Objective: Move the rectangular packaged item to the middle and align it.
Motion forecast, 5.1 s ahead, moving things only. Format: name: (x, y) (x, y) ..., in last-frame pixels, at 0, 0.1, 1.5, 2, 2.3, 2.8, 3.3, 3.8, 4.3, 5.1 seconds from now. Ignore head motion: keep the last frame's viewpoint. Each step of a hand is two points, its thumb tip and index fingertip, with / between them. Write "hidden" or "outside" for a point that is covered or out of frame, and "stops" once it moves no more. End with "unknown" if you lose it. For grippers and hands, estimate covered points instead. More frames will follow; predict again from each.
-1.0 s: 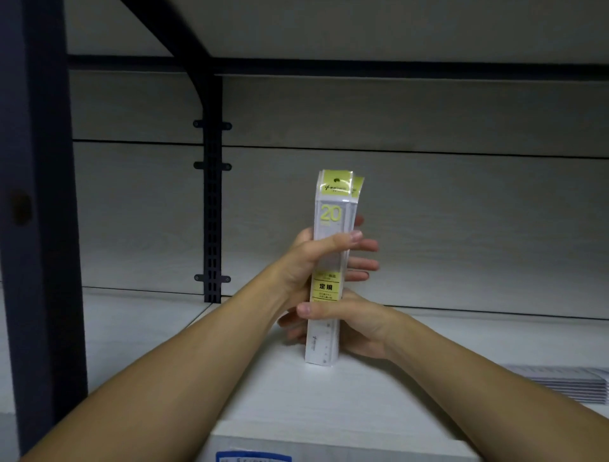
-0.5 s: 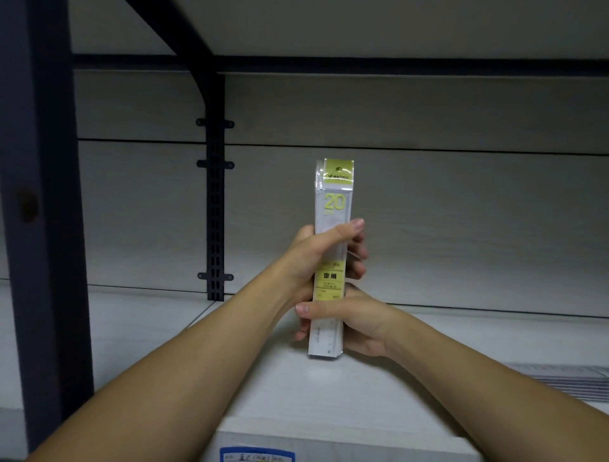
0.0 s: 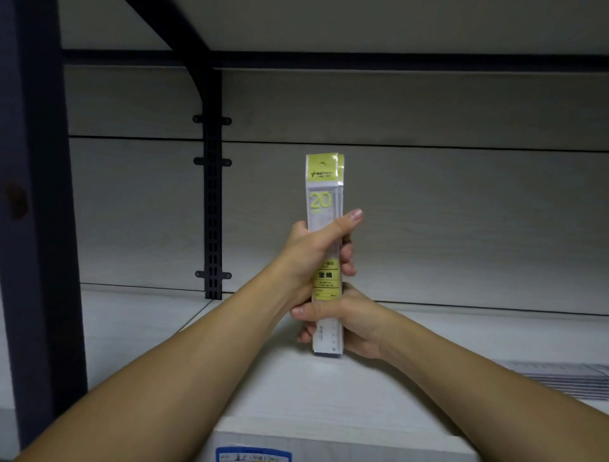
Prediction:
bundle of packaged rulers with yellow labels: (326, 255) (326, 261) (332, 254) (330, 259) (331, 261) (309, 243) (313, 280) (318, 333) (317, 340) (309, 349)
left hand: (364, 221)/(350, 234) (358, 220)/(358, 226) (369, 242)/(351, 252) (363, 243)/(351, 255) (365, 239)/(346, 253) (326, 204)/(325, 231) (292, 195)/(288, 176) (293, 332)/(309, 324) (292, 334)/(307, 328) (279, 352)/(293, 332)
right hand: (291, 320)/(294, 308) (290, 315)/(285, 306) (299, 323)/(293, 298) (293, 326)/(292, 312) (295, 327)/(301, 318) (309, 287)/(306, 283) (347, 303)/(360, 292) (349, 345)/(361, 334) (354, 343)/(353, 335) (353, 356)/(334, 330)

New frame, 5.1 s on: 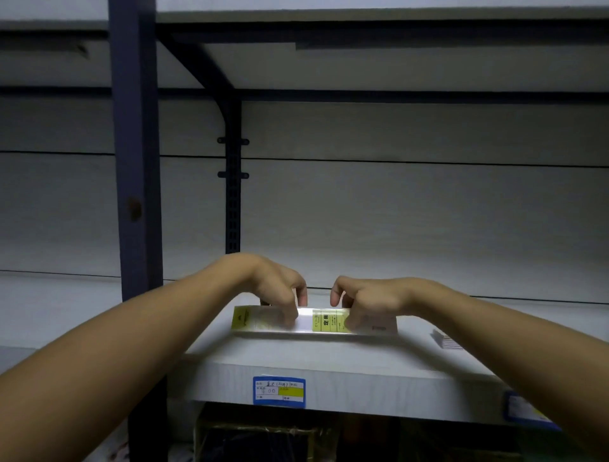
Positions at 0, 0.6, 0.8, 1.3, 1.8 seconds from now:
left hand: (292, 321)/(303, 309) (285, 321)/(300, 326) (280, 314)/(300, 319) (278, 335)/(288, 325) (280, 334)/(287, 324)
right hand: (348, 325)/(334, 307) (340, 321)/(343, 327) (339, 317)/(345, 324) (358, 345)/(356, 333) (358, 343)/(354, 331)

